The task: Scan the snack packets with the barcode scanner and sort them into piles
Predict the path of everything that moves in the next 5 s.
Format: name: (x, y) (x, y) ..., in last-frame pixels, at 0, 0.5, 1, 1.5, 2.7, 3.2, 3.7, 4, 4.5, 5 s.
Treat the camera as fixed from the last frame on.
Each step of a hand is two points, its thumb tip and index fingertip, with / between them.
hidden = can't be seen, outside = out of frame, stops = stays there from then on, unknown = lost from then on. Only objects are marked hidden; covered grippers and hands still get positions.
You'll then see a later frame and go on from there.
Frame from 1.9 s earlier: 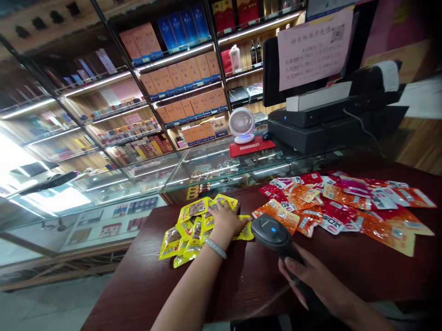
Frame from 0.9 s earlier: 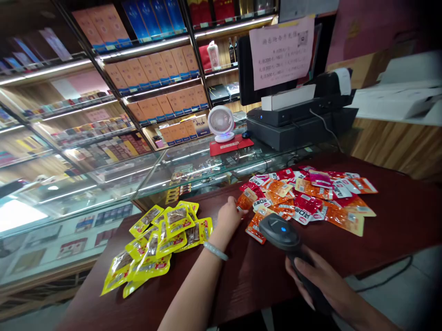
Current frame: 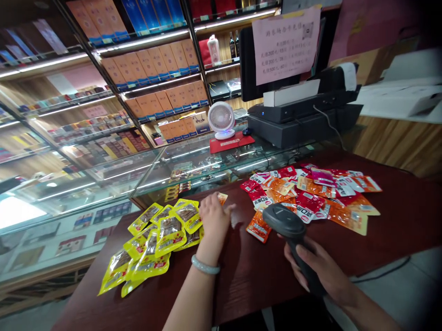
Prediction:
black barcode scanner: (293, 234) (290, 235) (284, 236) (294, 235) (293, 236) (292, 236) (292, 236) (290, 242) (306, 240) (330, 257)
orange snack packet: (259, 227) (249, 207) (236, 205) (224, 202) stops
red and white snack packet: (259, 197) (259, 197) (259, 197) (259, 197) (253, 215) (248, 220) (242, 226) stops
red and white snack packet: (249, 186) (249, 186) (249, 186) (249, 186) (249, 186) (249, 186) (251, 183) (252, 190) (241, 211) (241, 211)
orange snack packet: hidden hidden hidden hidden hidden (287, 211) (287, 211) (287, 211) (287, 211) (280, 219)
left hand: (234, 207)/(222, 197) (251, 217)/(240, 211) (238, 214)/(228, 207) (249, 204)/(239, 203) (250, 222)/(237, 217) (243, 190)/(235, 184) (246, 187)/(241, 182) (241, 192)/(240, 190) (219, 204)/(214, 196) (268, 220)/(262, 210)
right hand: (293, 245)/(292, 255) (291, 248)/(288, 254) (284, 249)/(281, 252) (296, 246)/(285, 243) (298, 251)/(289, 252) (300, 252)/(289, 256) (300, 251)/(289, 255) (301, 257)/(290, 260) (310, 254)/(297, 254) (334, 273)/(322, 280)

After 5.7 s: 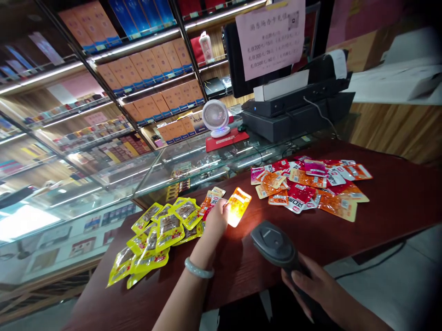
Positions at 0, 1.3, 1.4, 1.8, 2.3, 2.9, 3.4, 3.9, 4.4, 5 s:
black barcode scanner: (283, 256) (279, 253) (285, 248) (310, 250) (305, 248) (289, 242) (292, 231) (288, 225) stops
orange snack packet: (237, 207) (219, 205) (227, 201) (222, 207) (222, 207) hidden hidden hidden hidden hidden
orange snack packet: (267, 188) (267, 188) (267, 188) (266, 185) (259, 202) (222, 206) (217, 204) (217, 204) hidden hidden
orange snack packet: hidden hidden hidden hidden (252, 182) (252, 182) (254, 180) (250, 181) (234, 198) (226, 192)
left hand: (226, 206)/(227, 207) (213, 202)/(207, 197) (229, 196)/(223, 191) (269, 193)/(257, 187) (254, 202)/(253, 201) (215, 198)/(211, 194) (254, 188)/(242, 184) (244, 184)/(242, 184) (223, 186)/(216, 183) (250, 179)/(244, 176)
right hand: (289, 271)/(282, 272) (292, 269)/(273, 251) (298, 266)/(277, 249) (323, 265)/(300, 244) (316, 263)/(295, 248) (299, 255)/(282, 243) (301, 240)/(285, 232) (294, 233)/(283, 234) (294, 236)/(278, 232) (299, 232)/(281, 231)

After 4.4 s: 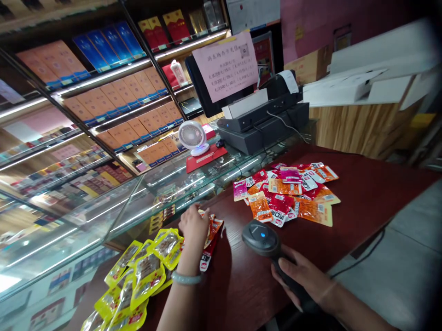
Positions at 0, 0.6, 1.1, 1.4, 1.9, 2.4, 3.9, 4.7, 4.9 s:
black barcode scanner: (269, 248) (270, 245) (266, 255) (274, 261) (300, 256) (298, 248) (313, 254) (314, 254) (311, 249)
orange snack packet: (213, 226) (202, 221) stops
magenta snack packet: (240, 189) (233, 190) (226, 211) (207, 216) (220, 215) stops
orange snack packet: (260, 207) (260, 207) (260, 207) (260, 207) (260, 207) (253, 222) (225, 241) hidden hidden
red and white snack packet: hidden hidden hidden hidden hidden hidden (263, 220) (221, 241) (221, 241)
red and white snack packet: hidden hidden hidden hidden hidden hidden (261, 197) (260, 199) (257, 205)
left hand: (205, 210)/(199, 207) (233, 196)/(228, 194) (225, 214)/(223, 214) (202, 222)/(197, 221) (266, 211)/(249, 209) (253, 231)/(243, 225) (266, 233)/(254, 226) (266, 206)/(249, 204) (257, 215)/(246, 208)
right hand: (277, 259)/(264, 254) (282, 253)/(268, 251) (271, 267)/(263, 265) (281, 278)/(269, 268) (306, 272)/(299, 272) (302, 261)/(297, 268) (320, 269)/(318, 280) (320, 268)/(319, 279) (318, 263)/(314, 269)

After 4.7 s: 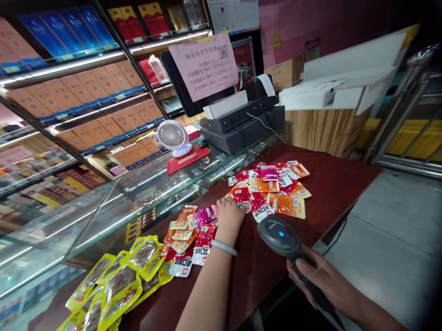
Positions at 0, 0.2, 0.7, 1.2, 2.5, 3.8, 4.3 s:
black barcode scanner: (288, 246) (286, 242) (275, 246) (273, 242) (290, 258) (264, 251) (255, 225)
red and white snack packet: (242, 198) (239, 204) (229, 226) hidden hidden hidden hidden
orange snack packet: hidden hidden (237, 193) (239, 189) (203, 232) hidden hidden
red and white snack packet: (260, 207) (260, 207) (260, 207) (260, 207) (260, 207) (202, 221) hidden
left hand: (248, 204)/(232, 203) (239, 214)/(228, 208) (226, 237)/(218, 229) (235, 196)/(227, 190) (250, 220)/(238, 210) (202, 229)/(191, 222) (235, 178)/(235, 174)
right hand: (293, 259)/(292, 269) (291, 254)/(288, 260) (281, 261)/(271, 255) (280, 251)/(266, 243) (297, 272)/(286, 270) (275, 265)/(261, 259) (262, 232)/(249, 232)

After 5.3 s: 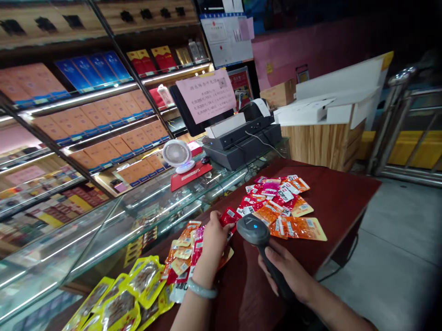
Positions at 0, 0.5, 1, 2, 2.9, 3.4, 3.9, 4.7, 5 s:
black barcode scanner: (260, 240) (260, 246) (266, 244) (263, 242) (311, 277) (313, 283) (293, 298) (325, 294) (310, 295)
red and white snack packet: (230, 219) (227, 228) (214, 240) hidden hidden hidden hidden hidden hidden
red and white snack packet: (247, 208) (247, 208) (247, 208) (234, 223) (221, 239) (221, 239) (221, 239) (221, 239) hidden
orange snack packet: hidden hidden hidden hidden (265, 218) (260, 214) (246, 224) (194, 235) (194, 235)
orange snack packet: hidden hidden hidden hidden (281, 243) (281, 243) (281, 243) (274, 230) (267, 234)
left hand: (228, 225)/(221, 216) (225, 231)/(221, 220) (213, 236)/(208, 231) (233, 231)/(225, 228) (264, 225)/(253, 218) (250, 216)/(248, 216) (232, 232)/(232, 232) (254, 224)/(252, 225) (245, 226)/(244, 228)
right hand: (264, 248)/(263, 258) (266, 254)/(256, 256) (273, 253)/(261, 251) (269, 251)/(259, 250) (319, 292)/(313, 297) (322, 295)/(311, 294) (305, 319)/(287, 303) (339, 311)/(334, 324) (326, 314)/(309, 312)

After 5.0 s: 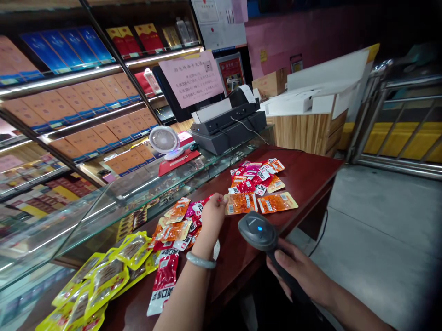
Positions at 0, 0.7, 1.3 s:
black barcode scanner: (266, 242) (282, 243) (297, 230)
orange snack packet: (240, 203) (199, 215) (199, 215)
orange snack packet: (278, 202) (278, 202) (252, 201)
left hand: (224, 200)/(224, 202) (243, 196)/(239, 192) (245, 210)/(237, 201)
right hand: (273, 250)/(265, 255) (289, 251)/(282, 260) (301, 237)/(298, 254)

